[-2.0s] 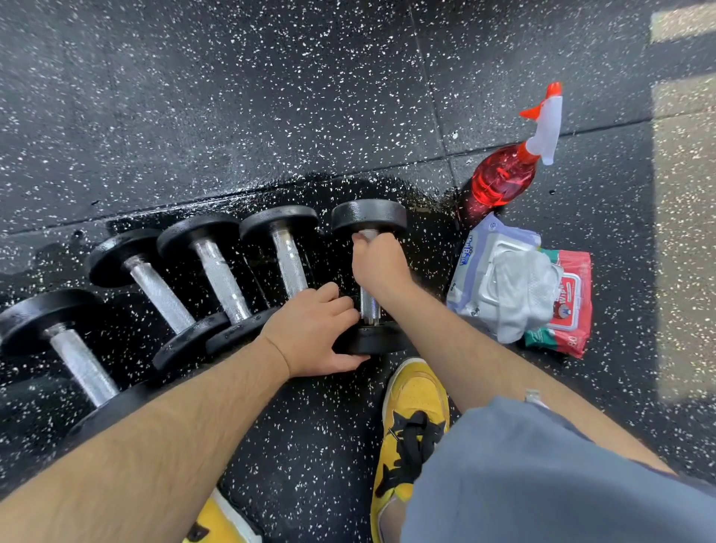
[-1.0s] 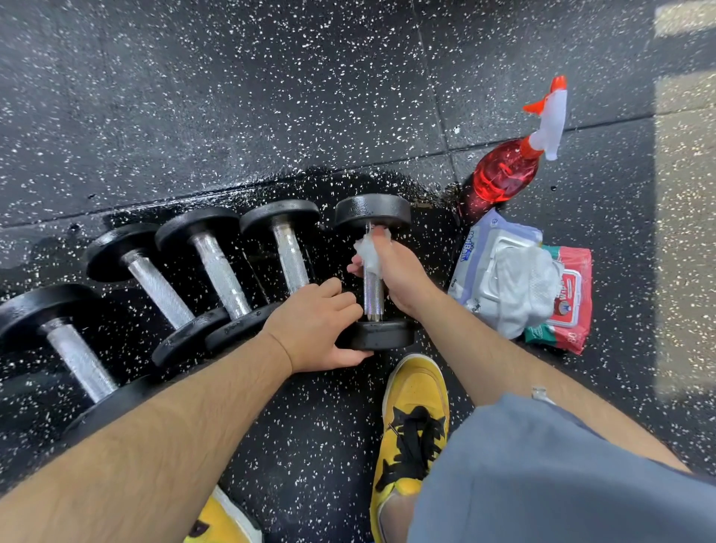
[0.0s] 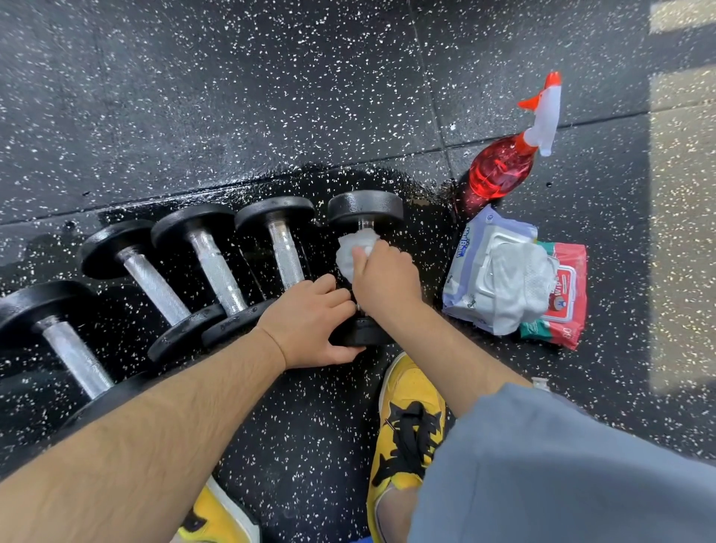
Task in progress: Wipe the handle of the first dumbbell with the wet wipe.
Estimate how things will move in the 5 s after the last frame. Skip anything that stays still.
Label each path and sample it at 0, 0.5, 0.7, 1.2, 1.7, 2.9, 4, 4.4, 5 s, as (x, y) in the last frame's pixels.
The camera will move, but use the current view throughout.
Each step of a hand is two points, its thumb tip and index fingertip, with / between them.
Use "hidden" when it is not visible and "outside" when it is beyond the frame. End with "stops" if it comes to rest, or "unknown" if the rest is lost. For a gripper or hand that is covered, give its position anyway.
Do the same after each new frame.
white wet wipe: (355, 250) (363, 252) (365, 254) (358, 258) (363, 260) (362, 276) (361, 274) (370, 288) (360, 291)
right hand: (358, 247)/(378, 253) (358, 254)/(349, 258) (365, 257)/(355, 263) (358, 253)/(379, 256) (362, 258)/(356, 260) (348, 270)/(365, 284) (349, 276)/(369, 287) (371, 283)/(395, 301) (346, 299)/(389, 305)

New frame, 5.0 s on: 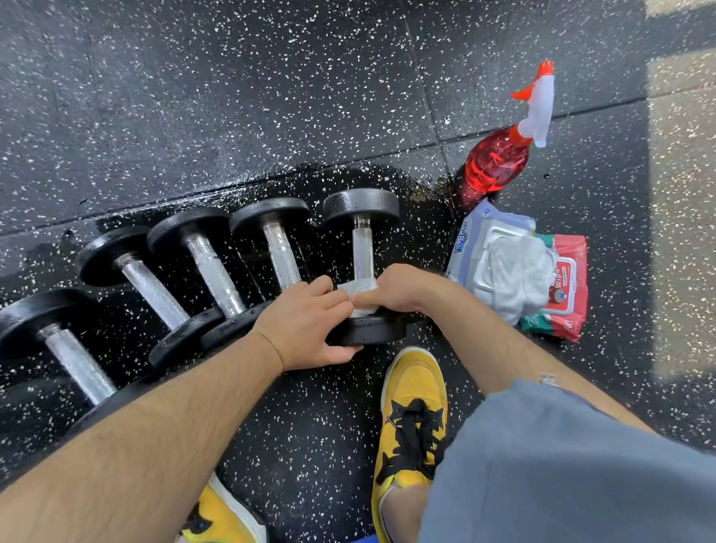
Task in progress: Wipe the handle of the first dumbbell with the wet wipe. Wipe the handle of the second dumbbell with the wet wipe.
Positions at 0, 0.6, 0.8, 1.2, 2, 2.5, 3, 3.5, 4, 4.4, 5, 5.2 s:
white wet wipe: (358, 290) (363, 300) (364, 299) (361, 299) (361, 264) (285, 256) (268, 241) (255, 251) (250, 243) (254, 255) (269, 234) (261, 245)
left hand: (356, 345)/(335, 316) (358, 345)/(334, 314) (357, 344)/(333, 314) (357, 343)/(335, 312) (361, 344)/(336, 314) (306, 338)/(293, 303) (291, 333)/(280, 314) (285, 334)/(272, 314) stops
right hand: (344, 298)/(388, 302) (369, 300)/(398, 304) (361, 304)/(398, 311) (354, 308)/(395, 307) (366, 259)/(356, 265) (285, 241)/(299, 266) (277, 251)/(273, 244) (275, 248)/(275, 258) (282, 258)/(271, 257) (276, 252)/(273, 259) (283, 234)/(275, 232) (279, 246)/(273, 250)

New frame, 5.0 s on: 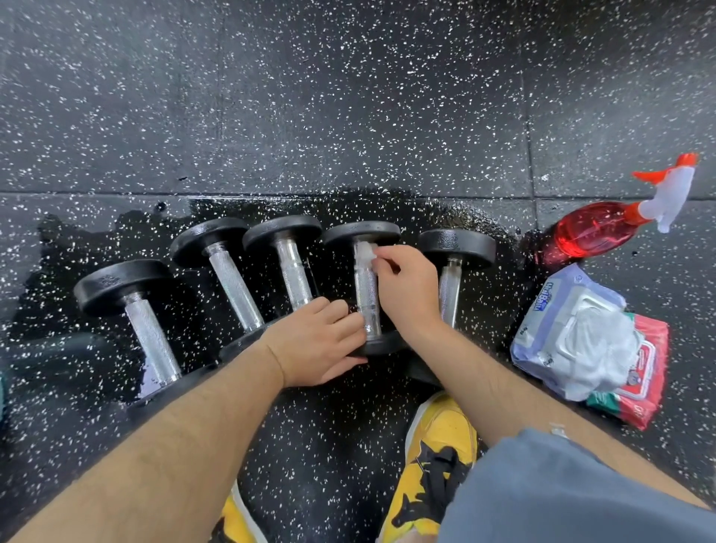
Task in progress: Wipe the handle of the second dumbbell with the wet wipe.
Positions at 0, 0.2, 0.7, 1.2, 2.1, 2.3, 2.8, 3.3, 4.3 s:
white wet wipe: (365, 253) (355, 263) (371, 253) (347, 273) (351, 278) (351, 272) (361, 277) (374, 277) (358, 271)
right hand: (379, 257)/(370, 253) (374, 268)/(365, 270) (384, 258)/(371, 260) (368, 279)/(362, 281) (363, 288)/(363, 287) (365, 271)/(364, 274) (379, 278)/(371, 288) (386, 277)/(377, 277) (374, 270)/(365, 278)

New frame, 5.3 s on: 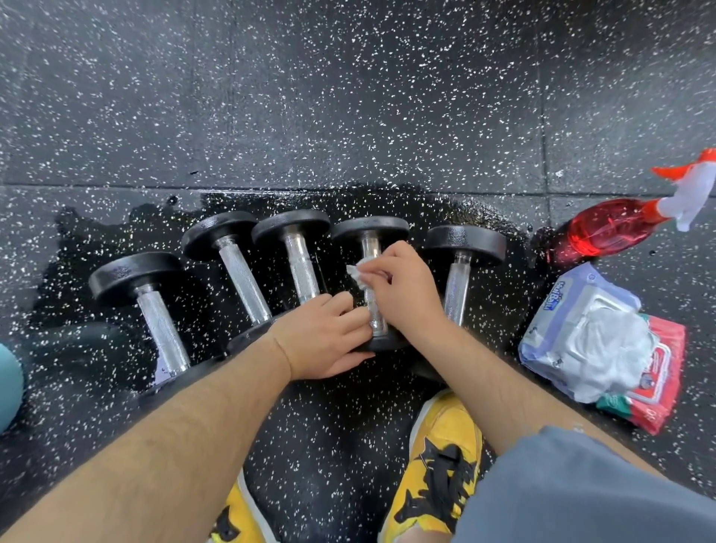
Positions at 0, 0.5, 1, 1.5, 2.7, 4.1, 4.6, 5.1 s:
white wet wipe: (357, 275) (364, 288) (382, 276) (381, 287) (361, 301) (371, 320) (373, 318) (376, 316)
right hand: (366, 274)/(360, 274) (374, 285)/(367, 288) (400, 282)/(383, 282) (396, 291)/(386, 293) (374, 302)/(368, 307) (373, 317)/(370, 318) (369, 317)/(368, 330) (370, 325)/(388, 314)

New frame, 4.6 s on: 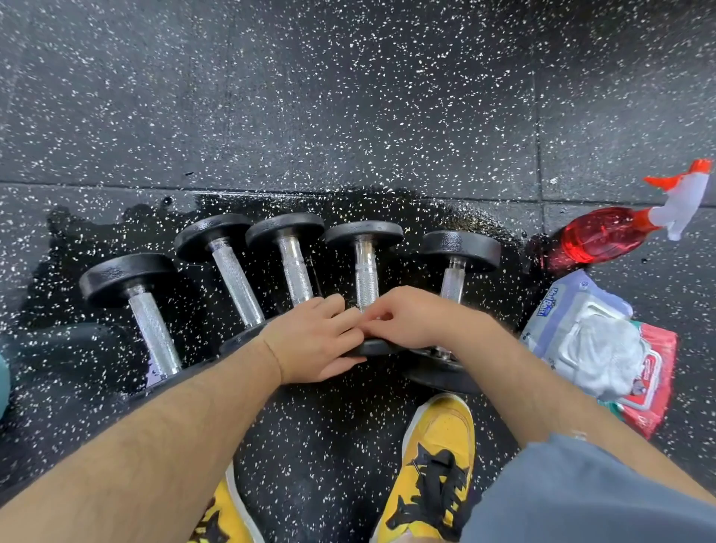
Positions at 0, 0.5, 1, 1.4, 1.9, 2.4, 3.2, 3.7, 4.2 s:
white wet wipe: (366, 324) (369, 322) (373, 324) (373, 319) (367, 320) (365, 307) (364, 271) (374, 279) (381, 272)
right hand: (361, 324)/(360, 336) (363, 331)/(380, 321) (362, 320)/(387, 316) (357, 326)/(399, 321) (354, 313)/(395, 322) (363, 309)/(386, 315) (360, 277)/(379, 287) (355, 273)/(373, 288) (370, 271)/(385, 274)

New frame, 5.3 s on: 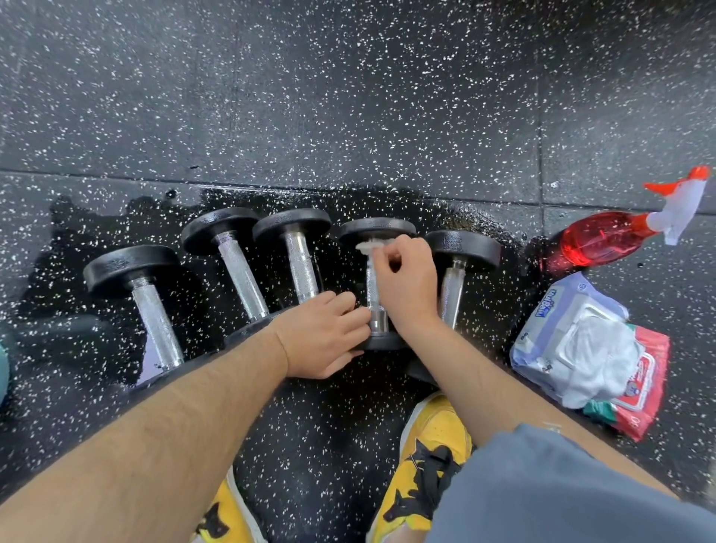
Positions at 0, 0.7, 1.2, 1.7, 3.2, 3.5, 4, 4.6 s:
white wet wipe: (369, 246) (382, 250) (374, 242) (363, 263) (375, 261) (374, 269) (363, 265) (361, 276)
right hand: (382, 247)/(388, 265) (386, 256)/(388, 273) (378, 244)/(391, 264) (371, 266)/(375, 275) (388, 267)/(389, 275) (386, 276)/(387, 286) (374, 262)/(380, 280) (368, 272)/(369, 278)

